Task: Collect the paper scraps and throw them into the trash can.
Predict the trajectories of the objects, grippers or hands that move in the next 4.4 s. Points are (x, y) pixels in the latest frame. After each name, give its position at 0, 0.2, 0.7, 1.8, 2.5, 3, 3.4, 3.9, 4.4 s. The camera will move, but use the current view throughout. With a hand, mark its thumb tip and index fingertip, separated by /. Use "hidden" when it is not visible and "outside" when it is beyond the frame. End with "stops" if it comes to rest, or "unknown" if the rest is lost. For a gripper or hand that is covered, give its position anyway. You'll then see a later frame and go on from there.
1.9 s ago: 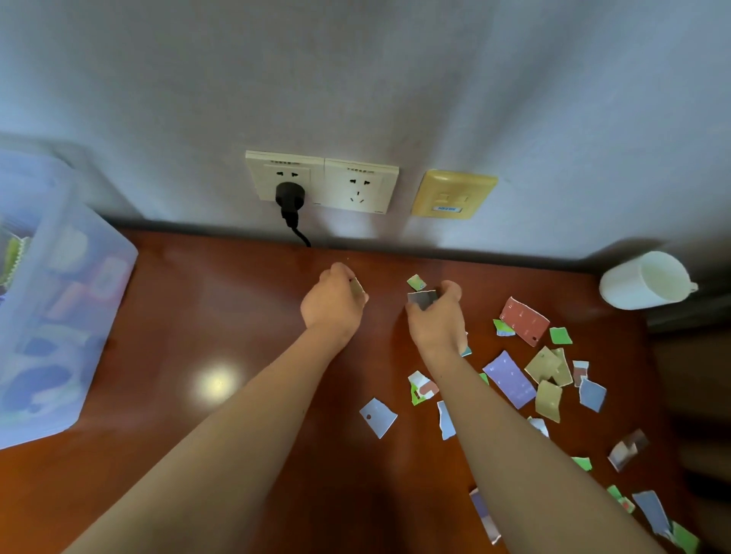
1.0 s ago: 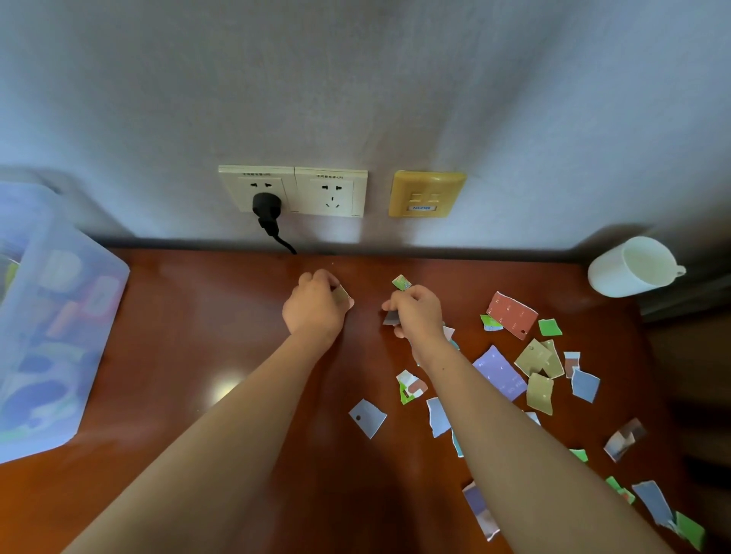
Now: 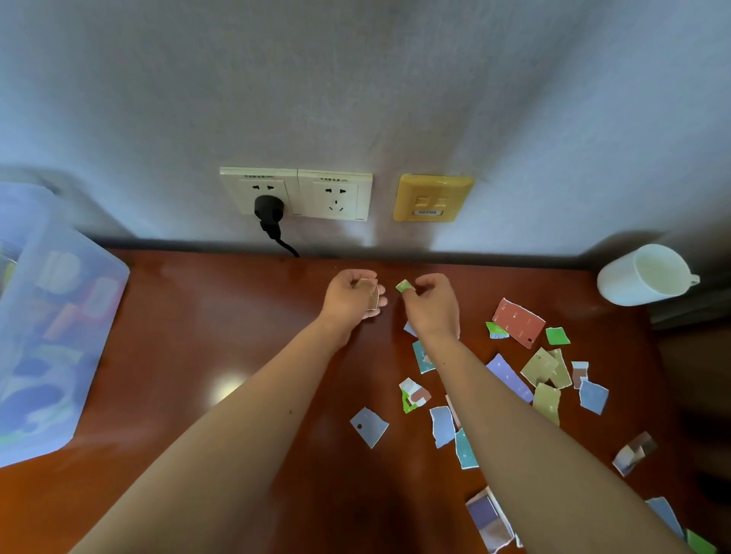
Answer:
small brown paper scrap: (369, 297) (367, 300) (377, 315) hidden hidden hidden hidden hidden hidden
small light green paper scrap: (404, 287) (405, 287) (419, 290) hidden hidden hidden hidden hidden hidden
blue-gray paper scrap with dot: (369, 426) (369, 426) (369, 426) (369, 426) (369, 426) (369, 426) (371, 416) (356, 385) (343, 356)
white, red and green paper scrap: (413, 394) (413, 394) (413, 394) (412, 391) (407, 376) (384, 368) (376, 365) stops
left hand: (369, 283)/(373, 281) (362, 292)/(368, 282) (365, 310)/(384, 301) (414, 402)/(408, 373) (415, 374)/(407, 368) (390, 369)/(376, 396) (384, 445)/(378, 404) (366, 397)/(356, 398) (346, 371)/(355, 357)
right hand: (410, 286)/(416, 280) (411, 284)/(416, 277) (420, 295)/(414, 304) (430, 361)/(453, 332) (428, 356)/(440, 358) (422, 368)/(419, 389) (409, 398)/(397, 395) (409, 375)/(390, 377) (371, 366)/(380, 356)

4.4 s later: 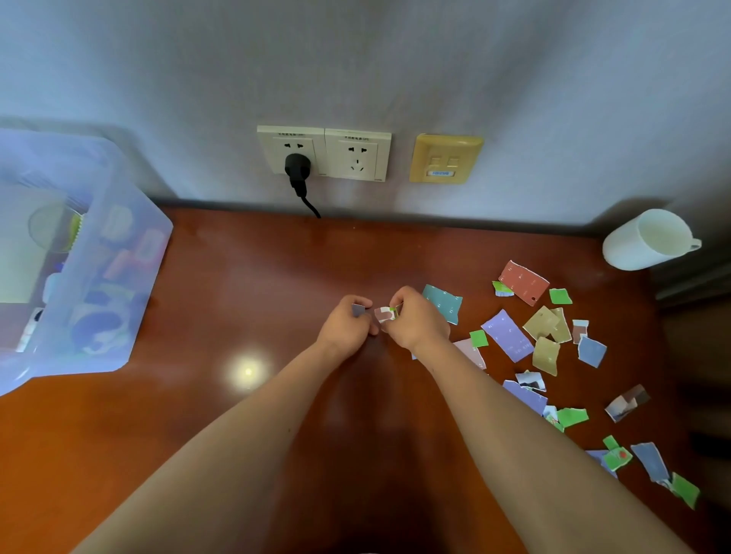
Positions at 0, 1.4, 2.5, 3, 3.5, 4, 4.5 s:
blue-gray paper scrap with dot: (359, 310) outside outside hidden hidden hidden hidden
white, red and green paper scrap: (386, 313) outside outside hidden hidden hidden hidden
left hand: (362, 318)/(369, 307) outside outside outside outside outside outside
right hand: (384, 316)/(392, 307) outside outside outside outside outside outside

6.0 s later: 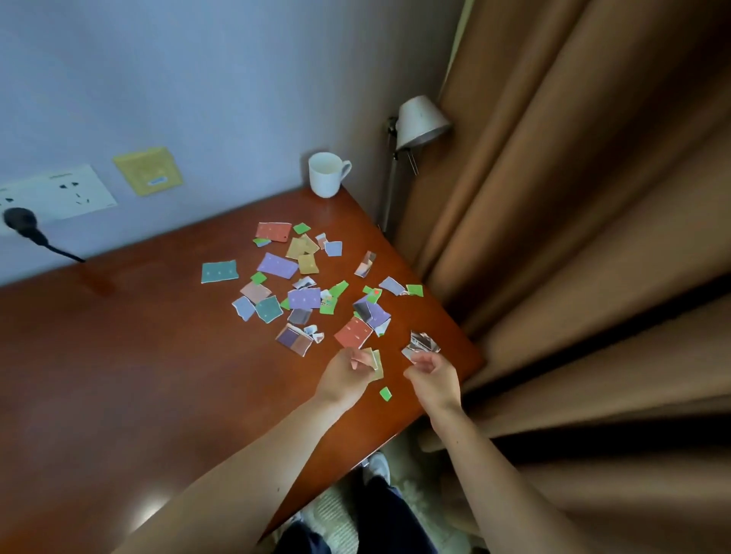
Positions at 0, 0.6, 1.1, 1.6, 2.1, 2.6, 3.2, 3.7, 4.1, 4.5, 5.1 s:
long tan paper scrap: (372, 364) (371, 362) (371, 364) (371, 352) (357, 360) (346, 376) (341, 397) (348, 402) (349, 405) (345, 408) (331, 382)
gray printed paper scraps: (420, 347) (419, 343) (416, 350) (394, 345) (365, 347) (350, 375) (344, 395) (350, 401) (351, 404) (346, 407) (331, 381)
left hand: (376, 366)/(370, 359) (382, 360)/(354, 346) (371, 365)/(352, 348) (369, 350)/(368, 362) (352, 354)/(359, 352) (333, 362)/(347, 366) (353, 361)/(347, 386) (360, 367)/(356, 387) (362, 372)/(357, 389) (358, 374)/(352, 391) (343, 354)/(339, 365)
right hand: (409, 367)/(412, 354) (408, 347)/(429, 324) (414, 350)/(420, 335) (393, 341)/(391, 336) (356, 363)/(363, 345) (394, 388)/(382, 377) (390, 397)/(383, 390) (388, 394)/(384, 387) (386, 392)/(386, 383) (391, 392)/(383, 382) (374, 342)/(379, 354)

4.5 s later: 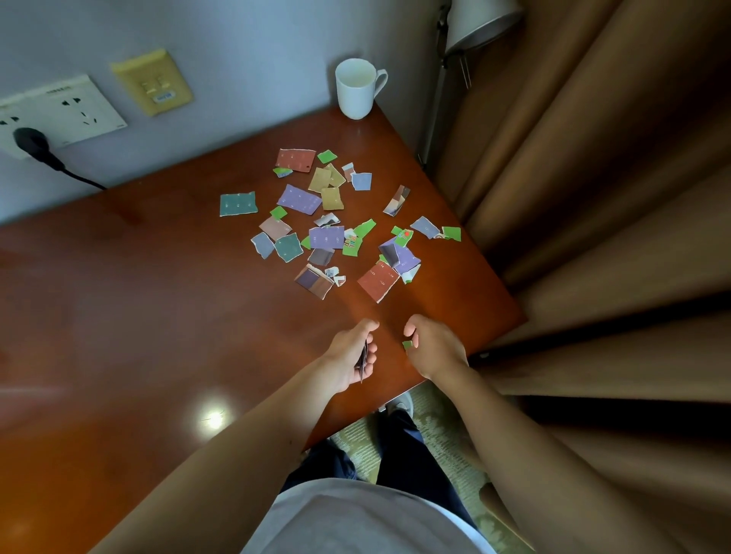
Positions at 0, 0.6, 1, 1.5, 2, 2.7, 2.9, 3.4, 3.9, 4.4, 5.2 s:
long tan paper scrap: (362, 358) (348, 330) hidden hidden hidden hidden hidden hidden hidden hidden hidden
gray printed paper scraps: (362, 358) (348, 330) hidden hidden hidden (363, 287) (345, 293) (217, 367) (4, 481) outside outside
red paper scrap: (378, 281) (378, 281) (378, 281) (385, 273) (372, 264) (359, 262) (321, 255) (178, 335) outside outside outside
bunch of purple and green paper scraps: (400, 256) (400, 256) (400, 256) (398, 253) (395, 254) (376, 251) (360, 255) (231, 315) (15, 430) outside outside
left hand: (379, 324)/(370, 341) (362, 302)/(357, 314) (370, 272)/(369, 281) (381, 268)/(363, 268) (374, 262)/(367, 268) (352, 255)/(357, 255) (328, 260)/(341, 261) (194, 333)/(200, 337) outside outside outside
right hand: (413, 344)/(406, 333) (398, 292)/(401, 306) (414, 265)/(404, 263) (399, 254)/(408, 228) (387, 255)/(405, 235) (373, 235)/(374, 244) (353, 242)/(355, 242) (221, 304)/(216, 307) outside outside outside

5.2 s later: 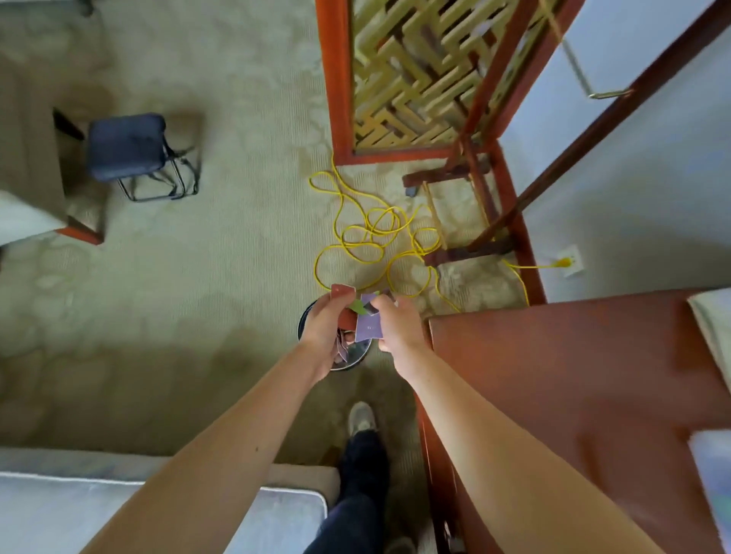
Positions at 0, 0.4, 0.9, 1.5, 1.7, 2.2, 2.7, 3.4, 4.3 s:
gray printed paper scraps: (343, 345) (328, 326) (321, 344) hidden hidden hidden hidden hidden hidden
red paper scrap: (344, 306) (329, 298) (323, 330) hidden hidden hidden hidden hidden hidden
bunch of purple and green paper scraps: (368, 320) (344, 307) (336, 330) hidden hidden hidden hidden hidden hidden
left hand: (356, 295)/(359, 302) (339, 295)/(339, 297) (326, 313)/(331, 321) (314, 315)/(319, 318) (315, 318)/(318, 318) (339, 388)/(345, 388) outside outside outside
right hand: (374, 304)/(372, 307) (342, 292)/(342, 295) (338, 321)/(336, 320) (342, 325)/(342, 319) (339, 329)/(340, 320) (363, 407)/(363, 387) outside outside outside

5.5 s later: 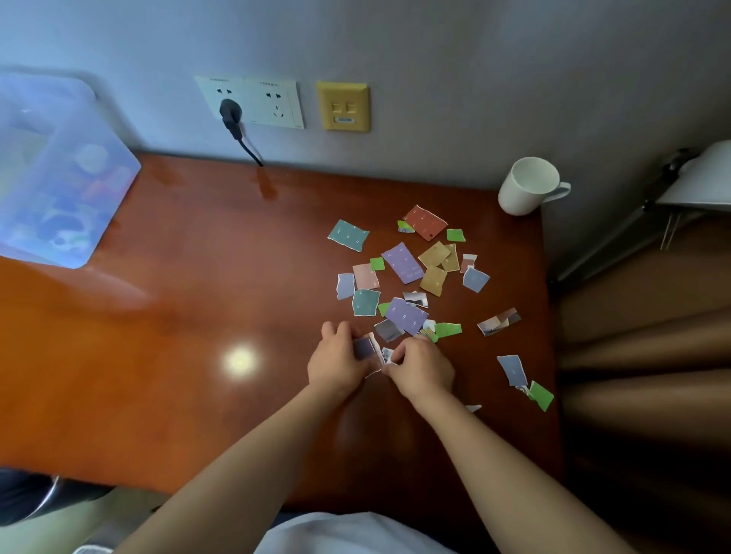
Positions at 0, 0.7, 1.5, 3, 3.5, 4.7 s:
purple patterned paper scrap: (405, 315) (405, 315) (405, 315) (403, 312) (403, 316) (426, 311)
gray paper scrap: (388, 330) (388, 330) (388, 330) (390, 326) (389, 321) (370, 310)
left hand: (377, 359)/(356, 341) (343, 322)/(354, 328) (363, 343)/(361, 340) (399, 327)/(385, 298) (389, 324)/(382, 312) (363, 306)/(374, 302)
right hand: (386, 360)/(393, 357) (400, 342)/(397, 349) (405, 349)/(401, 344) (403, 316)/(415, 284) (396, 309)/(411, 309) (410, 306)/(407, 295)

